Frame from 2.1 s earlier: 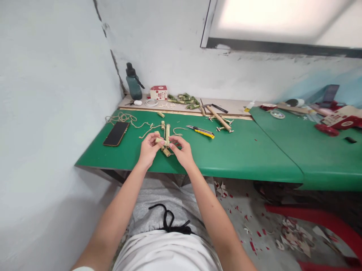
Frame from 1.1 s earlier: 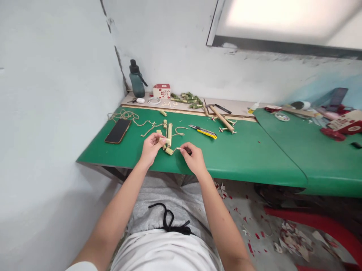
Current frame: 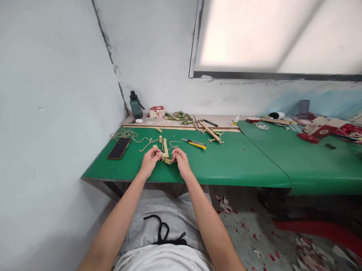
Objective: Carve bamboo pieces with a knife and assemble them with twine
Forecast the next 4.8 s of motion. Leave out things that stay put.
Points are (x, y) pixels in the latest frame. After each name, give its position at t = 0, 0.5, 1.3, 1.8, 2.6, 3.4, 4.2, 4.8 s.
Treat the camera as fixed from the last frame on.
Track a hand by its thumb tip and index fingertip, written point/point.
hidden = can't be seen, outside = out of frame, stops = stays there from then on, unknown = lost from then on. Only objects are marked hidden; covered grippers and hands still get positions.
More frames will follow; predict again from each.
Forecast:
right hand: (174, 153)/(172, 154) (169, 154)/(169, 152) (167, 157)/(169, 153) (167, 156)/(170, 152) (168, 157)/(171, 151) (166, 157)/(169, 149) (168, 156)/(170, 150) (165, 158)/(164, 156)

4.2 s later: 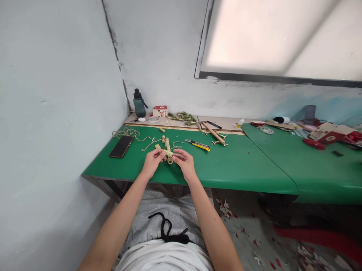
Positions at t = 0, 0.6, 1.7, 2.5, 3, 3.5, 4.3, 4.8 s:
right hand: (171, 157)/(174, 151) (168, 159)/(167, 156) (171, 157)/(169, 157) stops

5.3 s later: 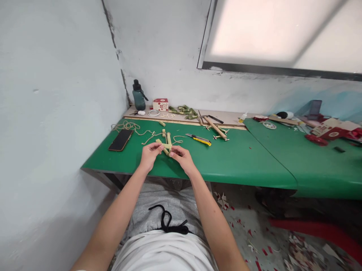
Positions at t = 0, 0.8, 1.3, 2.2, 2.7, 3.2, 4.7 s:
left hand: (166, 146)/(163, 146) (166, 147)/(162, 147) (167, 149)/(166, 150) (166, 146)/(165, 147) (169, 151)/(167, 151) (169, 151)/(168, 149) (165, 145)/(164, 145)
right hand: (169, 153)/(169, 150) (168, 155)/(168, 147) (173, 149)/(172, 151) (173, 150)/(174, 149) (170, 153)/(170, 149) (172, 151)/(176, 147) (169, 153)/(171, 142)

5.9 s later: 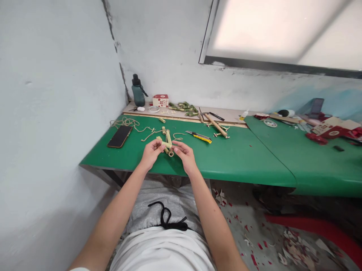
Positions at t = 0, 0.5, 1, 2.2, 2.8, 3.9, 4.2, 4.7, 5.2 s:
short bamboo tube: (167, 145) (164, 144) (160, 140) (160, 138) (161, 141) (163, 144) (164, 145) (163, 144) (160, 144)
thin wooden stick tool: (201, 118) (201, 118) (199, 117) (188, 131) (176, 145) (172, 149) (171, 150) (172, 149) (183, 144)
left hand: (167, 145)/(163, 146) (164, 142)/(161, 144) (158, 138)/(157, 142) (157, 137)/(156, 141) (159, 139)/(158, 142) (164, 142)/(162, 139) (163, 142)/(162, 139) (160, 140)/(161, 137) (157, 138)/(158, 138)
right hand: (173, 148)/(172, 142) (182, 141)/(182, 139) (199, 122)/(201, 121) (198, 130)/(196, 131) (187, 146)/(185, 147) (174, 150)/(173, 150) (173, 150)/(172, 150) (174, 150)/(173, 149) (193, 143)/(190, 145)

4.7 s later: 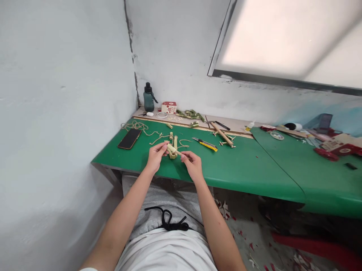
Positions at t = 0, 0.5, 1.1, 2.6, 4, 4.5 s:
thin wooden stick tool: (180, 154) (190, 150) (207, 130) (199, 132) stops
left hand: (169, 145)/(169, 142) (166, 142)/(166, 142) (171, 147)/(170, 149) (171, 146)/(167, 145) (174, 149)/(173, 148) (173, 150)/(171, 147)
right hand: (181, 155)/(180, 154) (200, 150)/(196, 151) (207, 132)/(207, 128) (173, 158)/(170, 151) (175, 158)/(173, 151) (176, 157)/(173, 151)

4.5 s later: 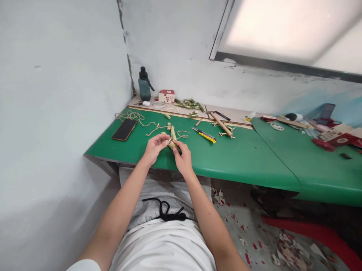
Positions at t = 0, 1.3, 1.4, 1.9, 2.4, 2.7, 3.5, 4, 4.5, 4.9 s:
short bamboo tube: (172, 145) (173, 145) (173, 144) (174, 145) (173, 145) (173, 145) (175, 144) (172, 145) (166, 151) (165, 159)
left hand: (170, 142)/(169, 138) (171, 140)/(171, 139) (171, 141)/(172, 139) (172, 142)/(172, 141) (170, 142)/(171, 142) (170, 143)/(171, 143) (172, 145)/(173, 143) (171, 140)/(170, 142) (165, 145)/(165, 146) (160, 165)/(162, 166)
right hand: (174, 148)/(171, 142) (176, 146)/(173, 142) (177, 145)/(174, 141) (177, 145)/(173, 142) (176, 146)/(172, 143) (176, 146)/(173, 142) (179, 146)/(175, 140) (175, 148)/(172, 144) (166, 154)/(164, 145) (174, 153)/(163, 149)

